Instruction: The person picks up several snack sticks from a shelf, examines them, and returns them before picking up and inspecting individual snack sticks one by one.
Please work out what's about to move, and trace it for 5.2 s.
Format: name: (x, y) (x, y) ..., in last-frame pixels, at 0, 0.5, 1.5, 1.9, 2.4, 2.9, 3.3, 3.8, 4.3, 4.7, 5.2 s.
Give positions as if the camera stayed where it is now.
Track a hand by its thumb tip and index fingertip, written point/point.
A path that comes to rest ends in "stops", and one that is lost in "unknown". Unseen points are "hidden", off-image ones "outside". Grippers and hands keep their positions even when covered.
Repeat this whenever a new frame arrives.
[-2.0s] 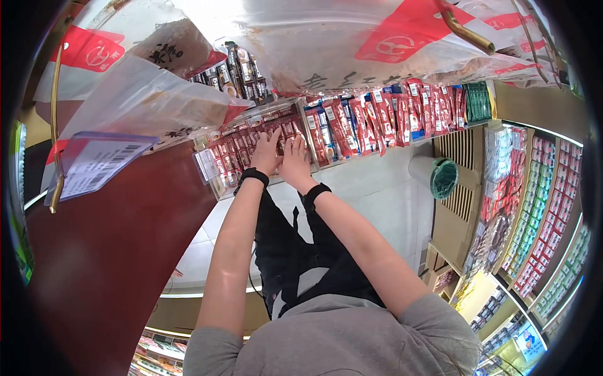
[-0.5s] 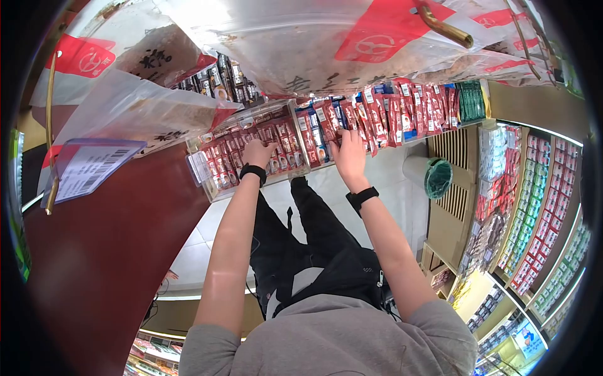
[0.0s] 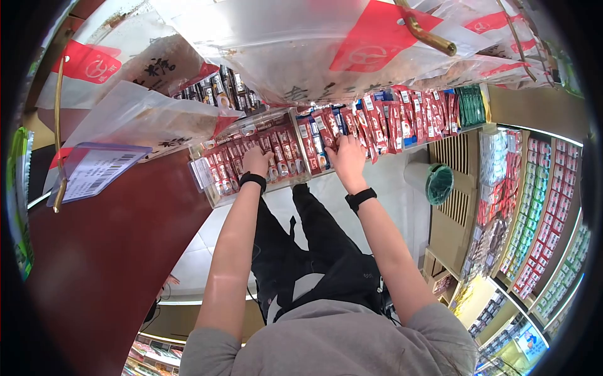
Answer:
red snack stick packet: (326, 129) (332, 129) (275, 221) (258, 214) (224, 165) (241, 148) (244, 148) hidden hidden hidden hidden
red snack stick packet: hidden hidden hidden hidden hidden (337, 134) (337, 134) (337, 134) (337, 134) (270, 159) (258, 174)
left hand: (272, 153)/(261, 157) (274, 161)/(265, 158) (263, 206)/(274, 210) (233, 193)/(242, 195) (229, 161)/(229, 164) (254, 150)/(248, 155) (260, 154)/(250, 157) (262, 155)/(252, 156) (248, 170)/(244, 167) (274, 168)/(278, 165) (265, 183)/(264, 174)
right hand: (330, 150)/(340, 143) (332, 155)/(339, 150) (305, 231)/(304, 233) (290, 231)/(283, 229) (310, 195)/(306, 178) (351, 201)/(350, 193) (354, 186)/(353, 177) (341, 160)/(352, 156) (340, 156)/(346, 156) (294, 193)/(294, 189) (281, 191)/(284, 185)

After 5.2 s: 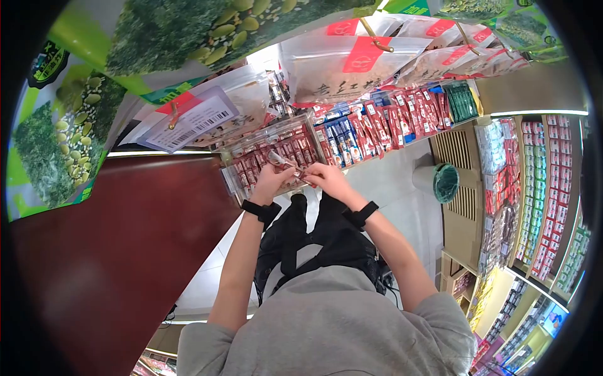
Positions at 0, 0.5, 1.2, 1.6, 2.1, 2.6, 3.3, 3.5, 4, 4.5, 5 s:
red snack stick packet: (287, 166) (306, 175) (285, 186) (260, 164) (265, 161) hidden hidden hidden hidden hidden hidden
red snack stick packet: (325, 147) (325, 147) (325, 147) (325, 147) (325, 147) (325, 147) (323, 142) (320, 147) (306, 172) (247, 160) (254, 161)
left hand: (294, 172)/(292, 167) (297, 188)/(299, 180) (282, 178)/(282, 181) (268, 169)/(266, 170) (280, 172)/(272, 173) (278, 171)/(273, 174) (268, 180)/(264, 177) (271, 179)/(268, 176) (294, 166)/(293, 162) (254, 165)/(253, 164) (269, 167)/(262, 169)
right hand: (308, 178)/(309, 174) (316, 165)/(315, 162) (286, 189)/(293, 196) (311, 173)/(310, 172) (356, 172)/(354, 168) (365, 151)/(370, 147) (330, 160)/(336, 161) (328, 161)/(334, 162) (316, 173)/(315, 177) (321, 162)/(321, 160) (375, 159)/(375, 155)

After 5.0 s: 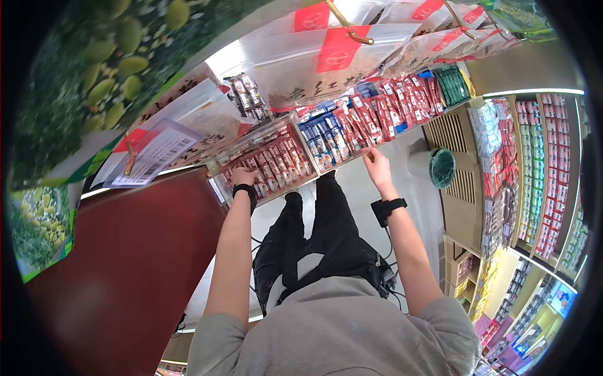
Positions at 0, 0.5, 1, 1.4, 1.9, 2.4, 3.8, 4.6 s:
red snack stick packet: (365, 118) (367, 118) (366, 119) (349, 132) (279, 168) (283, 179) (313, 177) (298, 146)
left hand: (257, 172)/(250, 174) (258, 172)/(251, 175) (247, 181)/(242, 179) (299, 165)/(297, 159) (275, 158)/(281, 159) (277, 172)/(279, 168) (312, 187)/(309, 174) (293, 167)/(290, 160)
right hand: (365, 155)/(366, 150) (365, 146)/(374, 138) (371, 147)/(374, 148) (364, 162)/(366, 166) (300, 191)/(304, 174) (291, 183)/(296, 187) (317, 171)/(322, 169) (324, 150)/(321, 141)

